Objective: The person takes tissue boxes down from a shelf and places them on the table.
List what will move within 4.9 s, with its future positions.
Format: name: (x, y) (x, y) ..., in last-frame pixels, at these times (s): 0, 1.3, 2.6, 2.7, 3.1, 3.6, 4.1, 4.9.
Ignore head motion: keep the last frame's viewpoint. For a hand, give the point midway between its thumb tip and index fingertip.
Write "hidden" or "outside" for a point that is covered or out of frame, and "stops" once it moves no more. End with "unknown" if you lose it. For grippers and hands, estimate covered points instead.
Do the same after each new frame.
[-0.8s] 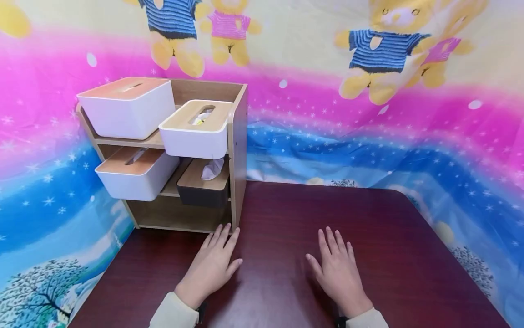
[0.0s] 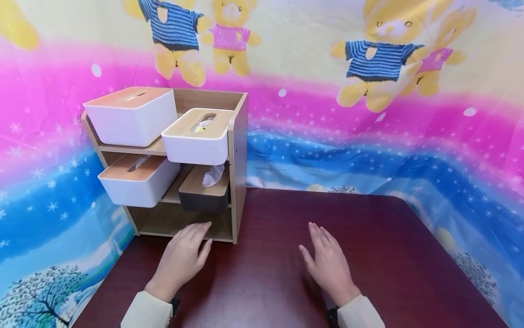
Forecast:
left hand: (212, 234) (163, 230) (132, 218) (131, 219) (129, 213) (130, 211) (130, 215) (138, 215)
right hand: (308, 236) (274, 226) (241, 212) (238, 210) (236, 207) (237, 206) (237, 206) (244, 206)

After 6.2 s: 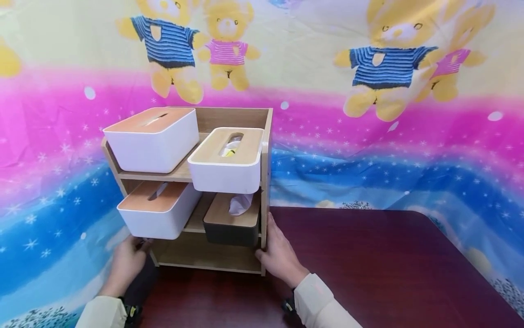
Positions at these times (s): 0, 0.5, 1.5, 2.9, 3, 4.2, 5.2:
wooden tiered shelf: (196, 190) (205, 192) (229, 192) (262, 189) (263, 189) (285, 189) (295, 190)
shallow white tissue box with pale wooden lid: (227, 159) (239, 160) (268, 160) (307, 159) (308, 159) (333, 158) (345, 159)
left hand: (151, 239) (160, 238) (180, 238) (209, 236) (210, 236) (227, 233) (238, 232)
right hand: (265, 230) (273, 231) (291, 233) (319, 237) (320, 237) (340, 238) (351, 239)

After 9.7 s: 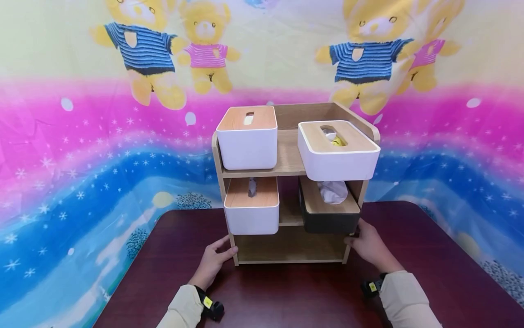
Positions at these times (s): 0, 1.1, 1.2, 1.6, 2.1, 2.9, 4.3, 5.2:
right hand: (349, 227) (350, 228) (352, 227) (365, 214) (378, 196) (384, 165) (374, 158) (367, 160)

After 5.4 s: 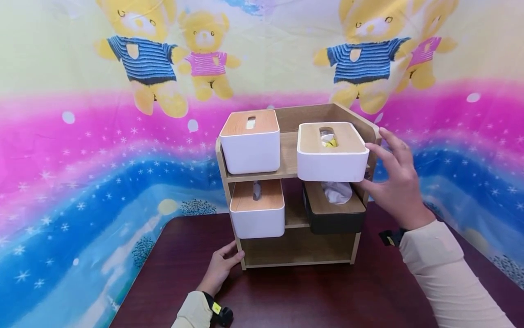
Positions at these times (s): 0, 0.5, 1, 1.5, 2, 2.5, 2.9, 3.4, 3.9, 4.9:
shallow white tissue box with pale wooden lid: (332, 151) (327, 151) (321, 152) (321, 152) (317, 152) (316, 152) (316, 152) (317, 153) (320, 154) (325, 150)
right hand: (367, 160) (362, 163) (354, 164) (357, 159) (350, 161) (343, 161) (345, 165) (345, 164) (346, 168) (337, 172)

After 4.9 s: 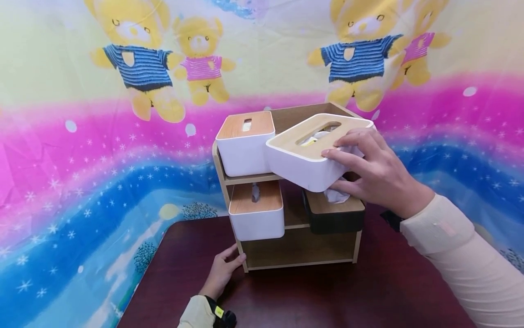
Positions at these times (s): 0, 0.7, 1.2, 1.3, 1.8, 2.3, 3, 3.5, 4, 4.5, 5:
shallow white tissue box with pale wooden lid: (319, 149) (323, 146) (328, 144) (330, 142) (335, 138) (356, 126) (368, 116) (382, 112) (396, 109) (402, 106) (407, 105)
right hand: (331, 171) (329, 169) (330, 167) (330, 166) (328, 161) (337, 149) (354, 131) (364, 121) (371, 123) (379, 122) (387, 118)

